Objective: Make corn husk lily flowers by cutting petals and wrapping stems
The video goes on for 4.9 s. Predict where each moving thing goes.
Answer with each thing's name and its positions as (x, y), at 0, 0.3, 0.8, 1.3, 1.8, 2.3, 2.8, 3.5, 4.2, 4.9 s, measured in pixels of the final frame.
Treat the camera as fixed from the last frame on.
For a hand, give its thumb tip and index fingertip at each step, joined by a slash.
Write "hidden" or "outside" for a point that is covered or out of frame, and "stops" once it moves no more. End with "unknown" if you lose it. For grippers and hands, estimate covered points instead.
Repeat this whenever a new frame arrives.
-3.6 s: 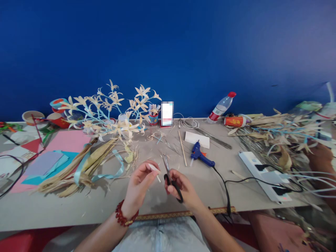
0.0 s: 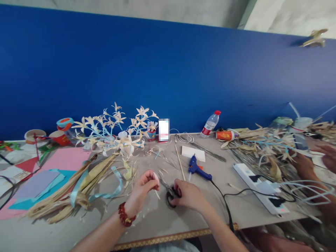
left hand: (159, 180)/(157, 183) (159, 182)/(157, 184) (158, 178)/(158, 181) (154, 180)/(156, 181) (157, 180)/(159, 182) (156, 179)/(159, 181) (156, 180)/(158, 181) (152, 176)/(153, 177) (155, 178)/(156, 181) (155, 179)/(157, 182)
right hand: (174, 203)/(176, 192) (166, 180)/(159, 173) (161, 178)/(161, 180) (161, 179)/(161, 181) (160, 179)/(161, 181) (160, 178)/(161, 181) (160, 179)/(161, 181) (161, 177)/(162, 179) (160, 179)/(161, 181) (160, 180)/(159, 180)

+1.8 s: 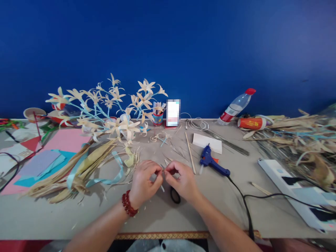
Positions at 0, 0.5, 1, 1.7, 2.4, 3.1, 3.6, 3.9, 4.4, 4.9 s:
left hand: (161, 173)/(164, 175) (161, 172)/(163, 175) (160, 173)/(163, 175) (155, 169)/(156, 169) (159, 171)/(160, 175) (159, 172)/(161, 176) (157, 172)/(158, 177) stops
right hand: (165, 172)/(166, 175) (165, 172)/(166, 175) (165, 172)/(166, 175) (167, 171)/(168, 173) (165, 172)/(167, 175) (165, 174)/(163, 173) (170, 168)/(168, 166) (167, 171)/(166, 173) (166, 171)/(165, 174) (163, 172)/(163, 174)

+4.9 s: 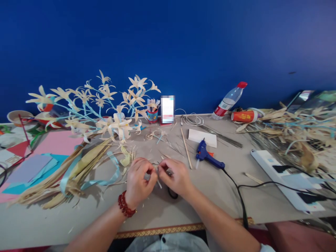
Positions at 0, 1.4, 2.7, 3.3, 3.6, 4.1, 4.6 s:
left hand: (154, 170)/(154, 175) (151, 167)/(156, 168) (155, 174)/(161, 171) (154, 169)/(156, 171) (149, 165)/(151, 169) (150, 166)/(153, 171) (154, 170)/(156, 174)

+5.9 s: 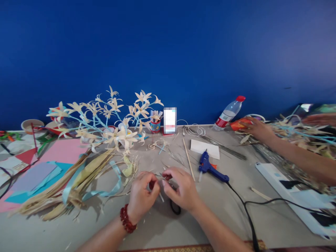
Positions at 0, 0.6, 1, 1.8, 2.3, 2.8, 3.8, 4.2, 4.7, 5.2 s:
black-handled scissors: (174, 204) (174, 204) (174, 204) (174, 204) (174, 204) (174, 204) (174, 204) (174, 204) (175, 196) (192, 219)
small cream corn husk petal: (160, 178) (160, 177) (159, 177) (162, 187) (161, 188) (155, 169) (152, 148) hidden hidden hidden
left hand: (155, 181)/(156, 186) (155, 180)/(155, 187) (155, 180)/(155, 186) (153, 182)/(161, 181) (156, 177)/(159, 183) (151, 168)/(152, 171) (148, 151)/(150, 151) (156, 201)/(162, 193) (164, 173)/(171, 172) (161, 178)/(166, 180)
right hand: (166, 180)/(164, 177) (167, 178)/(166, 180) (166, 180)/(164, 178) (167, 187)/(164, 186) (163, 191)/(166, 190) (173, 168)/(175, 172) (168, 174)/(169, 177) (176, 165)/(175, 166) (180, 200)/(176, 194) (203, 233)/(190, 213)

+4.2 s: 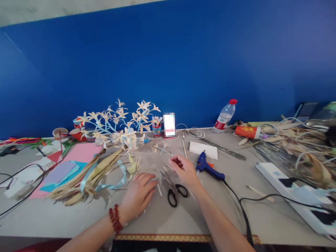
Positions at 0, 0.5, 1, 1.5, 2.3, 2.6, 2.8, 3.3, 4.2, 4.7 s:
black-handled scissors: (173, 187) (168, 188) (181, 207) (191, 196) (174, 190) stops
bunch of thin husk scraps: hidden hidden (164, 180) (172, 189) (156, 199) (150, 203) (146, 204) (138, 204) (143, 200) (142, 205)
left hand: (153, 191)/(158, 185) (163, 170)/(169, 169) (159, 174)/(164, 176) (168, 197)/(175, 186) (155, 217)/(161, 195) (144, 218)/(152, 200) (157, 237)/(160, 200) (119, 195)/(123, 193) (154, 191)/(153, 190) (146, 187)/(150, 189)
right hand: (171, 161)/(170, 162) (175, 193)/(172, 188) (193, 220)/(182, 203) (200, 204)/(194, 192) (164, 199)/(158, 187) (156, 209)/(148, 193) (161, 206)/(152, 195) (155, 207)/(150, 201) (156, 183)/(160, 186) (159, 184)/(160, 188)

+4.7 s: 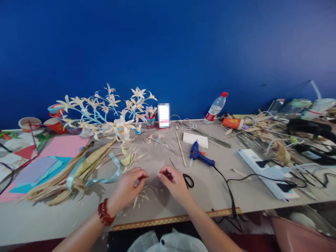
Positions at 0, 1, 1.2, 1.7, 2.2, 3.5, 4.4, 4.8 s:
light blue ribbon: (95, 174) (95, 174) (95, 174) (95, 174) (95, 174) (93, 173) (84, 172) (80, 171)
yellow-green corn husk piece: (126, 158) (126, 158) (126, 158) (126, 158) (128, 164) (153, 168) (161, 167) (160, 168)
bunch of thin husk scraps: (142, 195) (131, 177) (127, 178) (122, 186) (115, 195) stops
left hand: (145, 177)/(149, 179) (139, 206)/(139, 180) (133, 206)/(136, 187) (136, 184)/(138, 173) (127, 165)/(127, 168) (117, 164)/(119, 165) unknown
right hand: (158, 174)/(159, 177) (156, 183)/(154, 179) (156, 185)/(153, 181) (154, 185)/(151, 181) (153, 180)/(149, 176) (161, 170)/(155, 169) (167, 169)/(162, 167) (167, 171)/(162, 169)

